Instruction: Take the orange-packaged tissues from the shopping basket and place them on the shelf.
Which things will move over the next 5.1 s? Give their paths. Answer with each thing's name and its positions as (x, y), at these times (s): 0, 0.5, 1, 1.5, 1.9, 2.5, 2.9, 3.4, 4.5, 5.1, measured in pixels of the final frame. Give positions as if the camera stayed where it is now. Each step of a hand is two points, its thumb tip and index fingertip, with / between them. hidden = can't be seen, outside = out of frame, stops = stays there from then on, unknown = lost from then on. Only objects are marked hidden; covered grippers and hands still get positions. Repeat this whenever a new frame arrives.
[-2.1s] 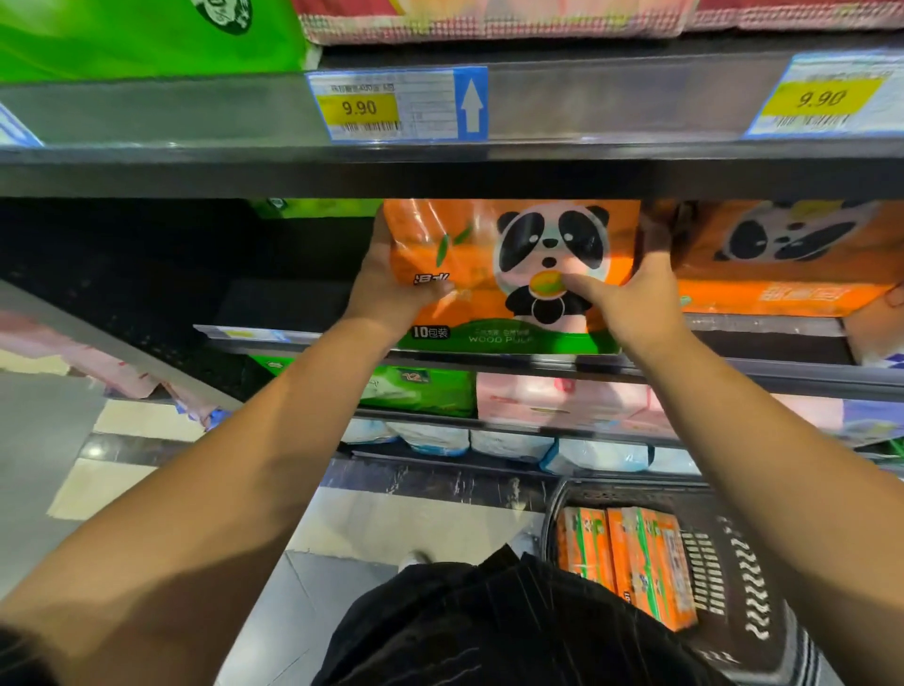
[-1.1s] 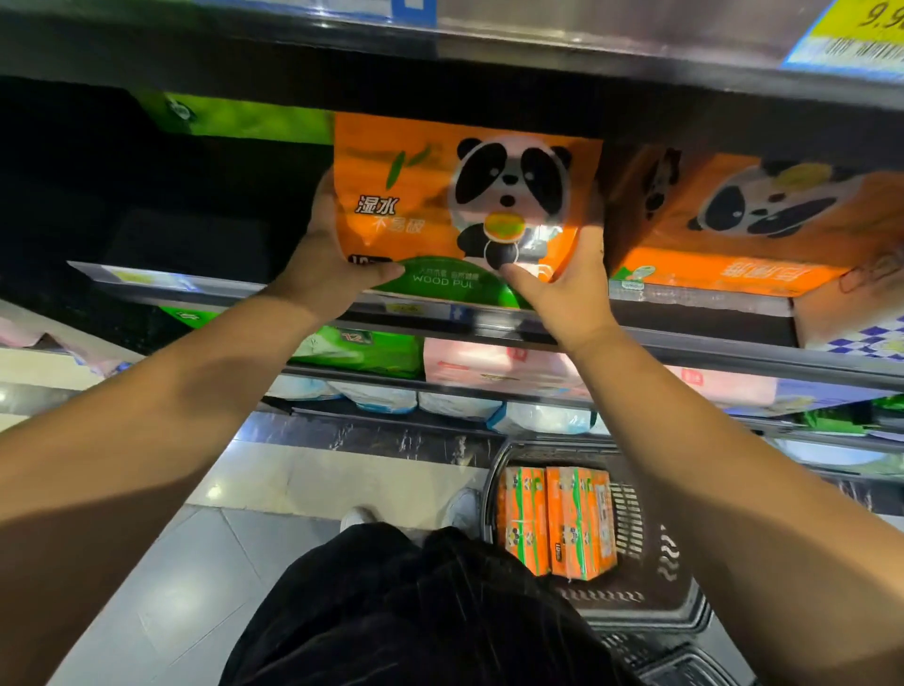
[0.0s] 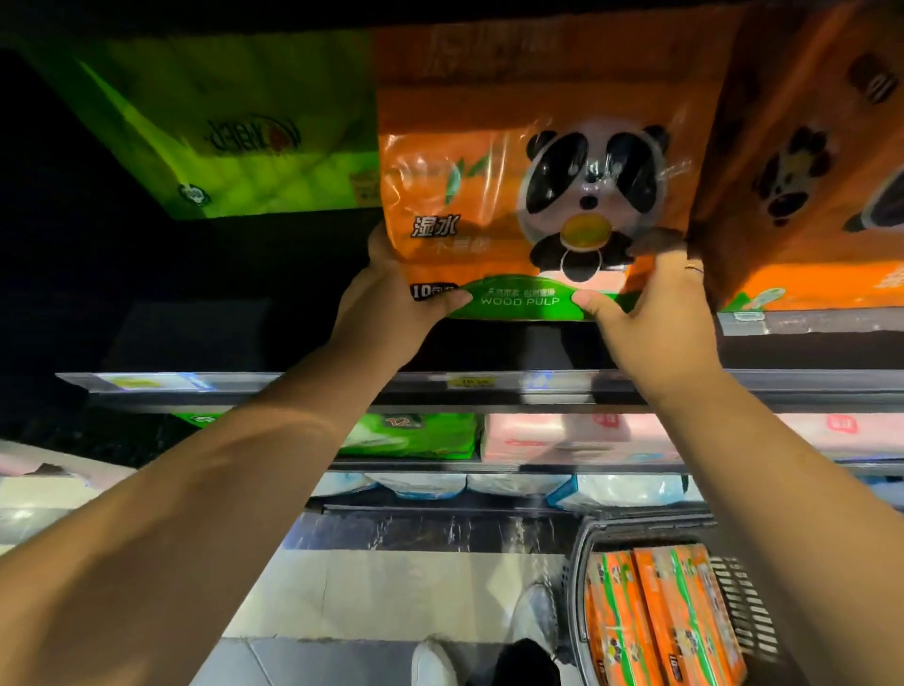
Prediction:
orange panda tissue pack: (544, 170) (535, 163) (527, 132) (526, 131) (516, 172) stops
orange panda tissue pack: (689, 617) (689, 617) (689, 617) (689, 617) (689, 617) (689, 617) (689, 617) (689, 617) (740, 626) (770, 674)
left hand: (466, 290)/(401, 221) (467, 299)/(456, 237) (455, 268)/(483, 181) (466, 264)/(484, 168) (490, 326)/(498, 216) (743, 644)/(785, 522) outside (711, 611)/(757, 585) (714, 589)/(708, 582) (693, 600)/(763, 592)
right hand: (586, 293)/(641, 262) (559, 278)/(583, 255) (545, 262)/(548, 191) (547, 267)/(549, 186) (572, 342)/(593, 264) outside/(832, 599) outside (752, 683)/(800, 654) outside outside

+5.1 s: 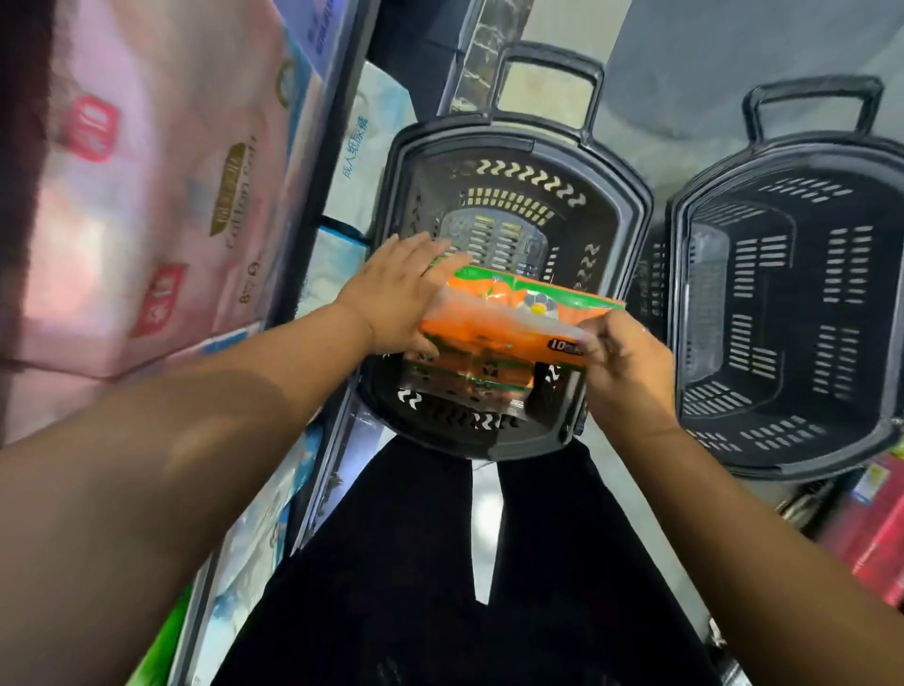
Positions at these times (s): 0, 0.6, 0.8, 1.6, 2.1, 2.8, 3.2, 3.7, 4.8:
orange panda tissue pack: (511, 320) (522, 374) (536, 465) hidden hidden hidden hidden hidden hidden
left hand: (428, 347)/(453, 253) (402, 436)/(401, 273) (371, 595)/(336, 352) unknown
right hand: (584, 334)/(584, 344) (596, 451)/(631, 312) (645, 494)/(681, 290) unknown

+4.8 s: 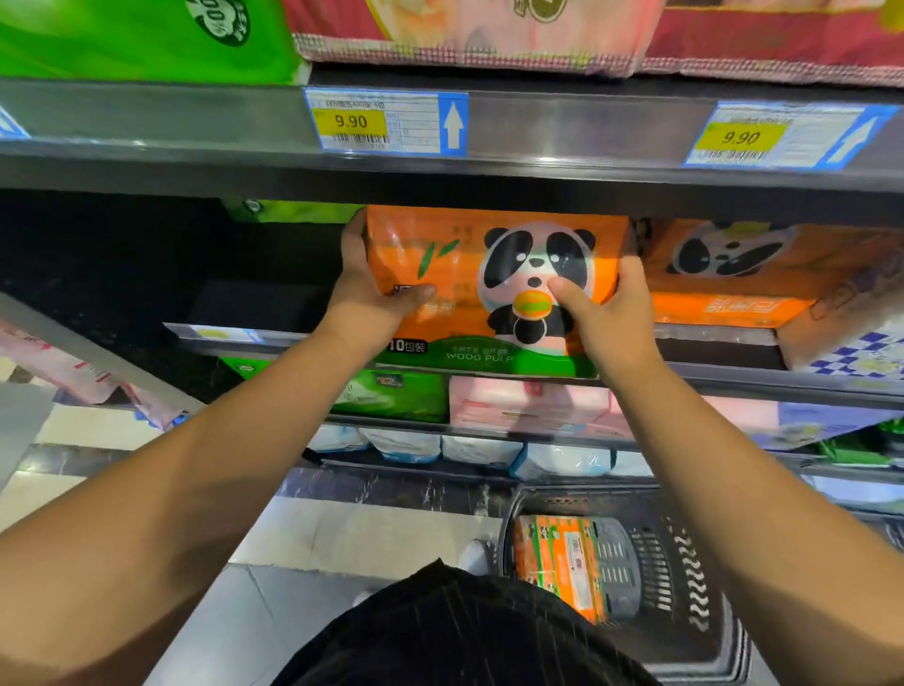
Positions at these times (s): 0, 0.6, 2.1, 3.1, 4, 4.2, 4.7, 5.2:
orange panda tissue pack: (492, 290) (491, 271) (494, 260) (497, 246) stops
left hand: (430, 285)/(370, 212) (434, 277)/(376, 220) (457, 266)/(433, 241) (473, 334)/(446, 274) (510, 522)/(540, 459) (553, 558)/(588, 500) (568, 568)/(603, 540) (533, 553)/(549, 552)
right hand: (548, 279)/(585, 258) (536, 304)/(566, 271) (543, 287)/(570, 267) (573, 357)/(594, 330) (595, 569)/(642, 559) (615, 622)/(666, 615) (608, 622)/(637, 623) (540, 585)/(565, 591)

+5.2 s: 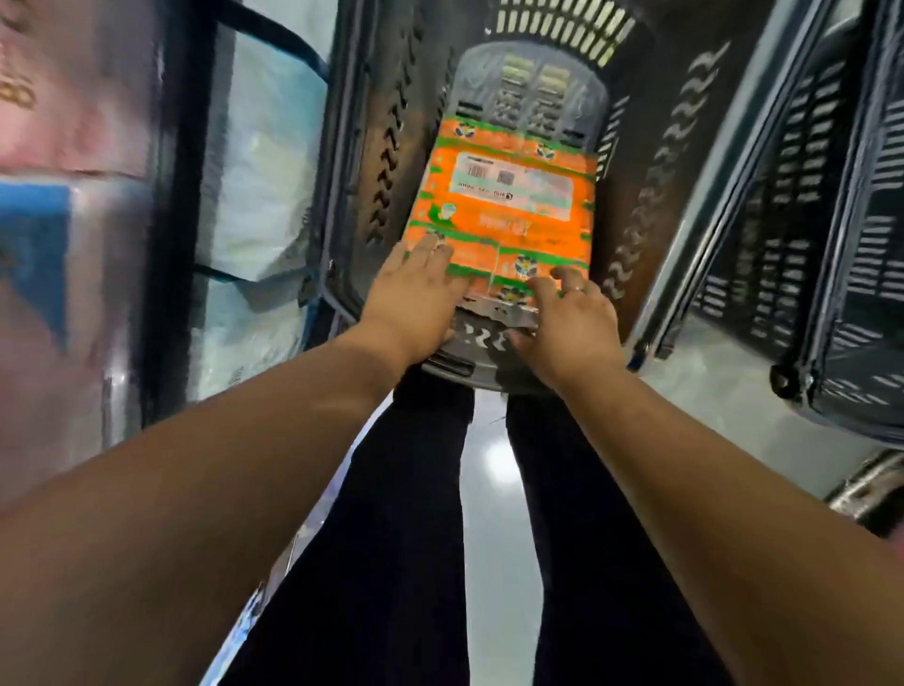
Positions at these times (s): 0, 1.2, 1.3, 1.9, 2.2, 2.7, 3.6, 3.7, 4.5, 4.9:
orange panda tissue pack: (503, 212) (508, 185) (510, 169) (509, 214) (528, 242) (663, 279) hidden hidden hidden hidden
left hand: (456, 309)/(465, 271) (465, 234)/(483, 148) (452, 208)/(492, 128) (435, 229)/(485, 126) (424, 288)/(478, 137) unknown
right hand: (508, 323)/(534, 270) (546, 257)/(579, 175) (552, 247)/(583, 161) (554, 271)/(590, 169) (602, 328)/(650, 192) unknown

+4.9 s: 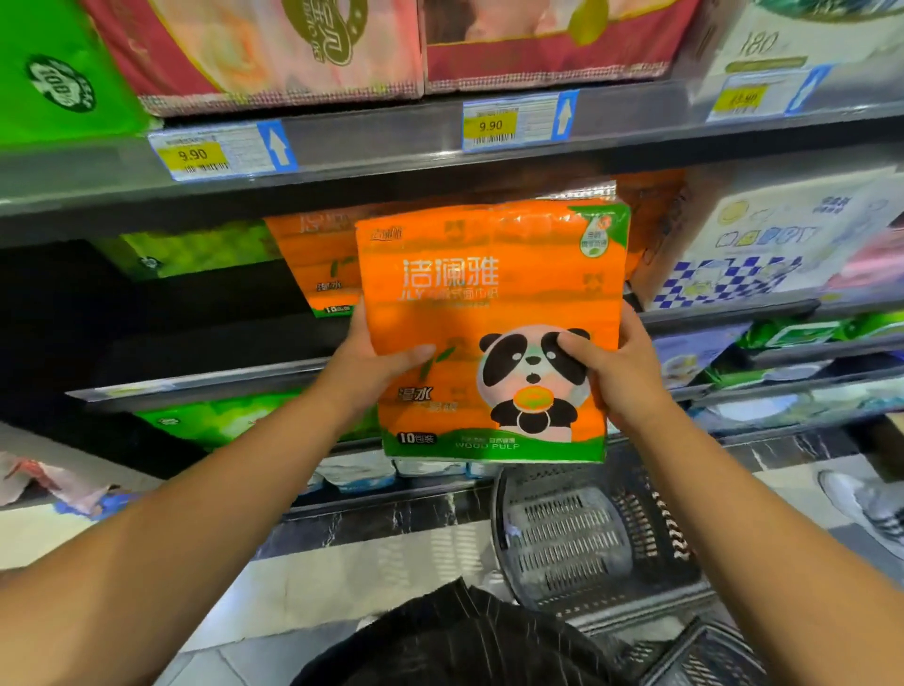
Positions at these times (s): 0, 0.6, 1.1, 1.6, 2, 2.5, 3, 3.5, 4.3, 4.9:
orange panda tissue pack: (492, 332) (497, 291) (499, 271) (496, 274) (494, 277) (492, 272) (489, 265) (491, 262) (495, 260) (506, 256)
left hand: (435, 344)/(393, 288) (443, 296)/(375, 238) (446, 261)/(402, 223) (447, 273)/(405, 254) (453, 355)/(405, 317) (442, 339)/(399, 311) (444, 327)/(401, 307) (442, 320)/(404, 316) (446, 308)/(391, 274) (453, 314)/(396, 274)
right hand: (561, 340)/(576, 297) (544, 320)/(564, 258) (550, 272)/(573, 222) (536, 351)/(549, 310) (538, 342)/(554, 301) (539, 335)/(562, 303) (534, 324)/(562, 311) (529, 317)/(553, 306) (539, 305)/(568, 275) (553, 306)/(595, 263)

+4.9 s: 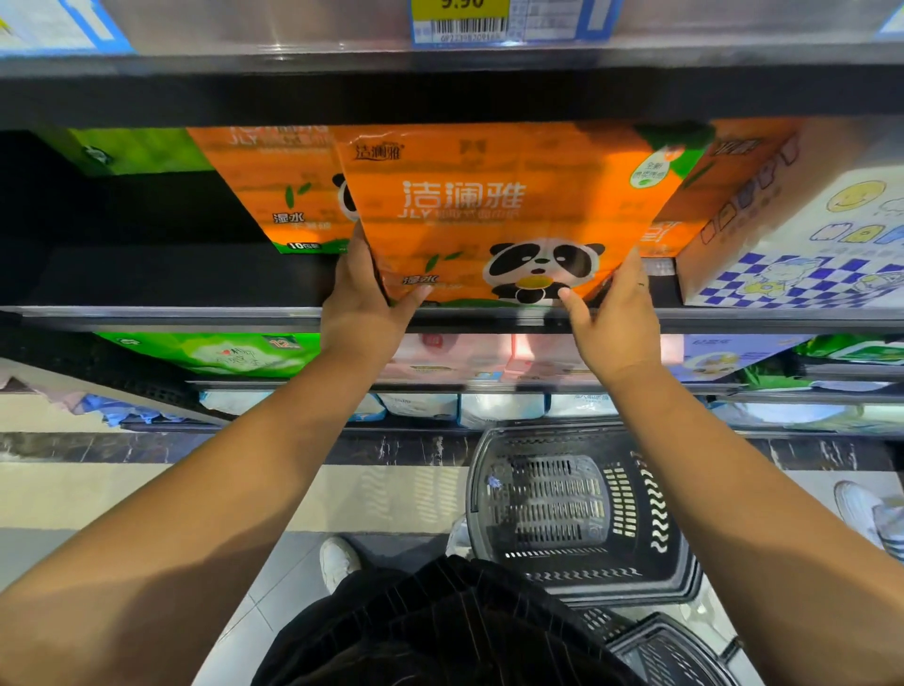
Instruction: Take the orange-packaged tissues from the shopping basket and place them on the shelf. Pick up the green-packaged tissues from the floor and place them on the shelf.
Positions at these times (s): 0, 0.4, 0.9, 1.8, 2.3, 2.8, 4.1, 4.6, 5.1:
left hand: (426, 283)/(359, 220) (374, 343)/(307, 246) (53, 526)/outside outside outside outside outside outside outside
right hand: (562, 288)/(632, 238) (492, 324)/(534, 247) (185, 442)/(156, 340) outside outside outside outside outside outside

